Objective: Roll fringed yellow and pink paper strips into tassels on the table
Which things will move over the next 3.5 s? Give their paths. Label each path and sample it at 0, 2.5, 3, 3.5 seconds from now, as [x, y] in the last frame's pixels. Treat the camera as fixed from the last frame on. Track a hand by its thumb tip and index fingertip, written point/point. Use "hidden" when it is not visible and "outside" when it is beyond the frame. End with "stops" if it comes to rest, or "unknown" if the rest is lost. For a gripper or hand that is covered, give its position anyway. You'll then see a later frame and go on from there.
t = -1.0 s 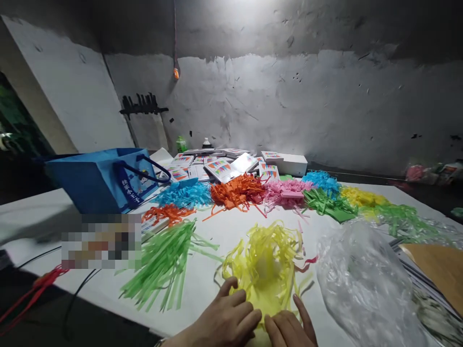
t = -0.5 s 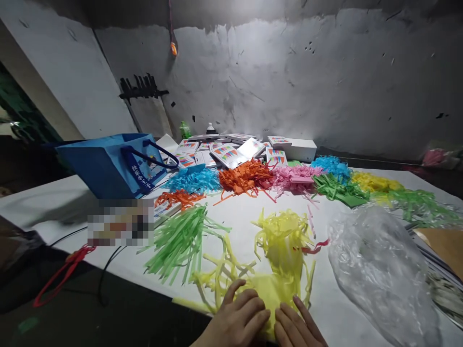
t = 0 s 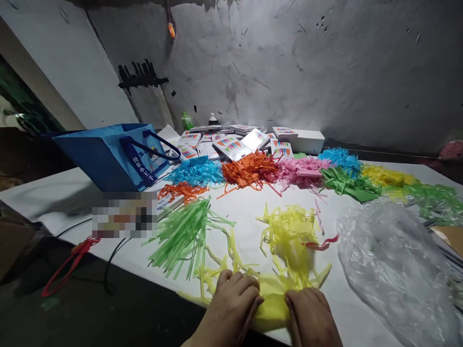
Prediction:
yellow fringed paper strip: [272, 307] [274, 314] [273, 306] [274, 325]
left hand: [257, 296]/[259, 305] [257, 308]/[257, 318] [255, 293]/[256, 298] [258, 319]/[257, 328]

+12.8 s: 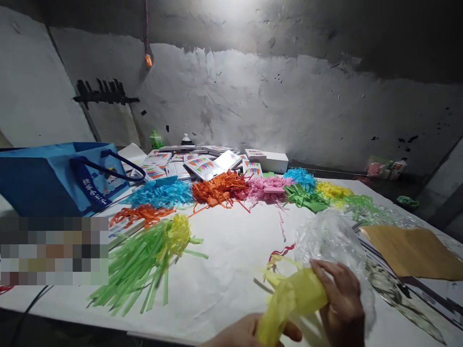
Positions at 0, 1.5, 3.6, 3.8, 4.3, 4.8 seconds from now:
yellow fringed paper strip: [297, 294] [251, 309] [247, 326] [246, 340] [249, 332] [246, 345]

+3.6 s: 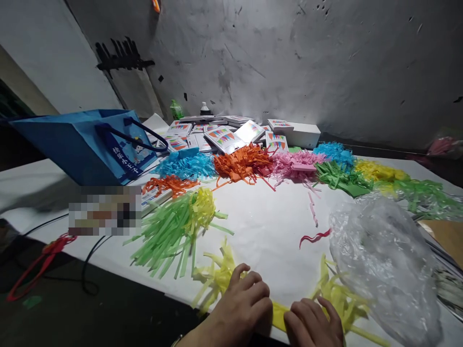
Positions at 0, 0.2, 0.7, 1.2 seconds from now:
yellow fringed paper strip: [279, 314] [279, 330] [280, 320] [278, 333]
left hand: [267, 299]/[268, 309] [269, 328]/[265, 332] [260, 302]/[263, 309] [261, 321]/[266, 335]

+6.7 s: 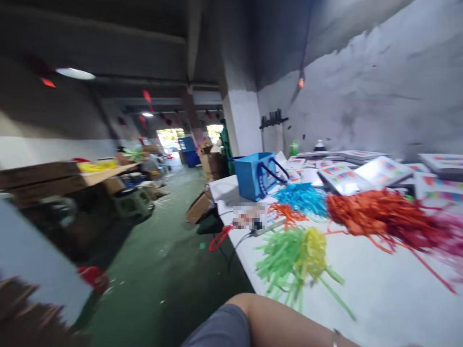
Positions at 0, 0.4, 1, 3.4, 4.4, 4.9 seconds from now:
yellow fringed paper strip: hidden outside outside [306, 229] stops

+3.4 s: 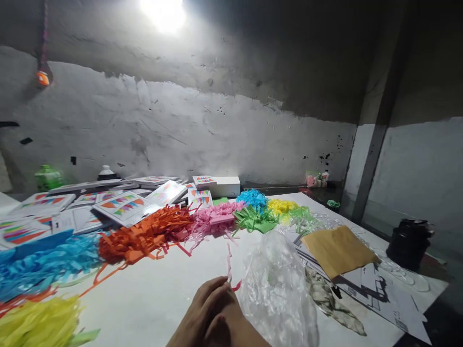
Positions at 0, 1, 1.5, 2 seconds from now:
clear plastic bag: [277, 287] [273, 274] [286, 276] [290, 285]
left hand: [223, 312]/[230, 286] [216, 297]/[221, 276] [217, 296]/[223, 279] [224, 306]/[230, 299]

